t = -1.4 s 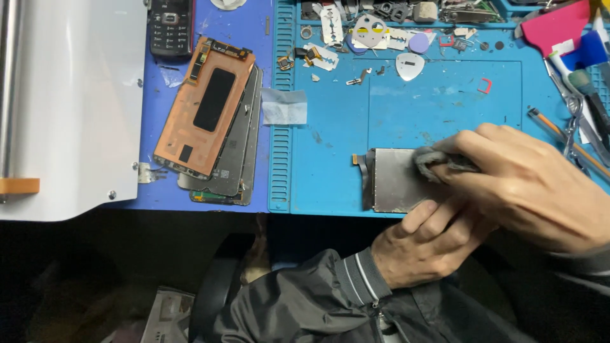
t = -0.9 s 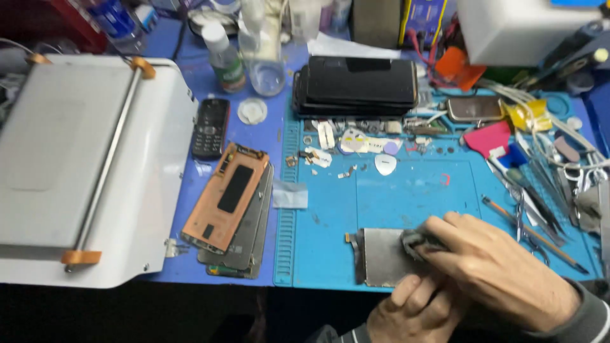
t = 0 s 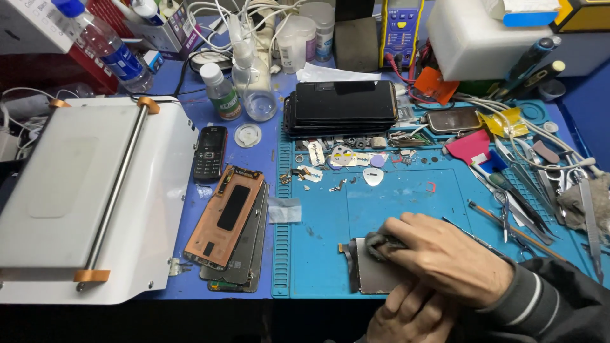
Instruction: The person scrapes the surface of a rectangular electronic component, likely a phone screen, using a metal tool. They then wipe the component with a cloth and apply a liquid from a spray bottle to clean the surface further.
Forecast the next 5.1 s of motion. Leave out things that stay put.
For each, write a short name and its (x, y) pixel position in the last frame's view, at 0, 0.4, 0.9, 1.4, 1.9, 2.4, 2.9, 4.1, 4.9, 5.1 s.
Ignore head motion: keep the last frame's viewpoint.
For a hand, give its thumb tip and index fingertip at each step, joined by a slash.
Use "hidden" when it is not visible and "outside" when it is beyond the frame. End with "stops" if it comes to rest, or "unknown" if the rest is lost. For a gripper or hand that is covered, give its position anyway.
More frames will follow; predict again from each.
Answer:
grey cleaning cloth: (380, 246) (377, 245) (380, 255) (362, 255) (363, 253) (366, 258) (379, 269) (365, 257) (468, 263) (443, 259)
left hand: (447, 312)/(456, 302) (448, 324)/(460, 304) (443, 323)/(459, 308) (446, 329)/(458, 313) (443, 332)/(454, 317) (445, 328)/(458, 318) (444, 328)/(456, 317) (439, 331)/(452, 317) (463, 325)/(466, 309) (461, 332)/(470, 311)
right hand: (389, 259)/(385, 251) (389, 263)/(387, 253) (400, 273)/(395, 266) (373, 275)/(380, 267) (376, 272)/(387, 266) (387, 279)/(389, 270) (396, 290)/(402, 288) (377, 281)/(386, 271) (502, 277)/(467, 269) (457, 284)/(445, 266)

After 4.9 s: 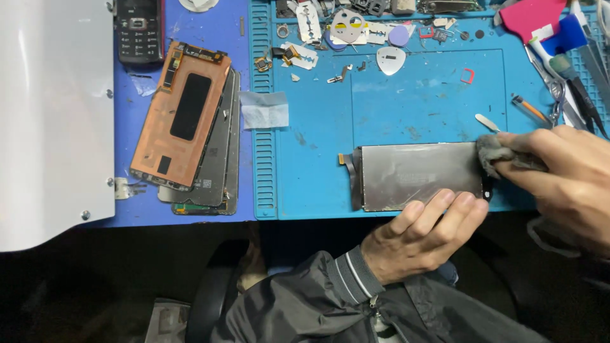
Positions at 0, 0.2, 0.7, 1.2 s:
grey cleaning cloth: (495, 153) (467, 150) (464, 151) (453, 161)
left hand: (474, 221)/(486, 206) (472, 229)/(488, 208) (471, 229)/(487, 207) (463, 231)/(482, 206)
right hand: (536, 169)/(492, 161) (479, 179)/(466, 159) (482, 180)/(463, 159) (469, 187)/(459, 169)

